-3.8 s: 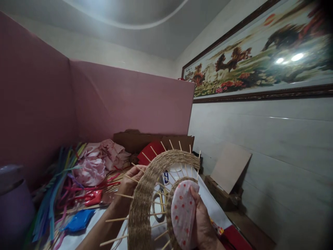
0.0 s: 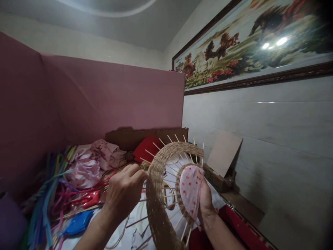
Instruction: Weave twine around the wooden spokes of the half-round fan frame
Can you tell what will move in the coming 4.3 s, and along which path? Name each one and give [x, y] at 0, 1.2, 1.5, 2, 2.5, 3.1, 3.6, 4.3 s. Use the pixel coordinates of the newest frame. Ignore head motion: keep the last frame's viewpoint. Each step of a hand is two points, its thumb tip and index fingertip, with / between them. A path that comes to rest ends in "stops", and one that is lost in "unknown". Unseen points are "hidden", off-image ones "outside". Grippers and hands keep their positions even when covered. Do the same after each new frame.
half-round woven fan frame with wooden spokes: [172, 186] [177, 185] [177, 184] [177, 185] [178, 183] [181, 183] [184, 183] [186, 180]
loose strand of jute twine: [124, 228] [123, 225] [123, 232] [119, 241] [119, 240] [123, 228] [121, 235] [122, 233]
left hand: [144, 176]/[144, 181] [146, 172]/[149, 185] [149, 179]/[147, 183] [143, 183]/[144, 190] [157, 185]/[151, 195] [150, 186]/[159, 185] [164, 195]/[171, 193] [159, 198]/[161, 192]
right hand: [196, 172]/[187, 171] [202, 171]/[194, 169] [202, 171]/[195, 169] [203, 172]/[194, 169] [203, 172]/[194, 169] [203, 172]/[193, 170] [204, 173]/[195, 170] [206, 173]/[198, 169]

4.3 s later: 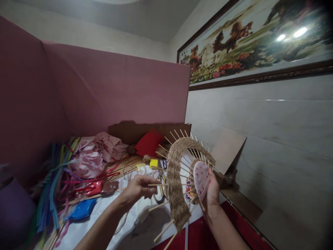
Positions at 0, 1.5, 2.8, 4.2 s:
left hand: [160, 191]/[162, 185] [154, 179]/[152, 180] [150, 170]/[148, 178] [152, 184]/[157, 183]

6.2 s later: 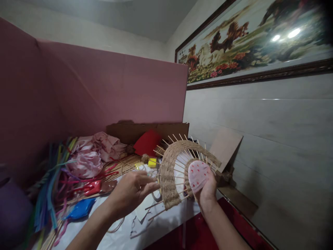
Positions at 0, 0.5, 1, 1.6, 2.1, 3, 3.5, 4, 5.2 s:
half-round woven fan frame with wooden spokes: [183, 171] [184, 170] [185, 168] [192, 164] [193, 163] [192, 164] [191, 165] [191, 164] [191, 161]
loose strand of jute twine: [120, 224] [122, 219] [124, 217] [120, 226] [132, 217] [150, 204] [121, 222] stops
left hand: [159, 183]/[154, 194] [153, 181]/[150, 198] [144, 170]/[160, 193] [157, 184]/[153, 197] unknown
right hand: [209, 168]/[199, 163] [209, 168]/[199, 162] [212, 168]/[202, 162] [216, 168]/[206, 163] [216, 168]/[206, 164] [215, 169]/[205, 165] [211, 170]/[204, 165] [214, 170]/[205, 165] [211, 166]/[205, 164]

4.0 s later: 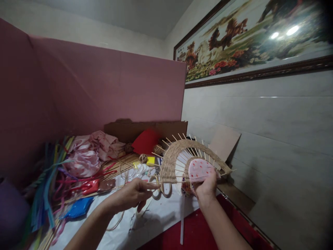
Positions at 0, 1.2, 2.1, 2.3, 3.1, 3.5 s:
loose strand of jute twine: [120, 219] [118, 222] [123, 190] [115, 200] [114, 203] [145, 179]
left hand: [153, 195]/[159, 196] [150, 180]/[153, 183] [155, 176]/[151, 180] [158, 180]/[153, 183] [153, 176]/[150, 181] [147, 174]/[141, 179]
right hand: [212, 167]/[203, 162] [209, 164]/[203, 162] [205, 166]/[200, 162] [204, 166]/[199, 163] [201, 165]/[196, 163] [201, 165]/[196, 162]

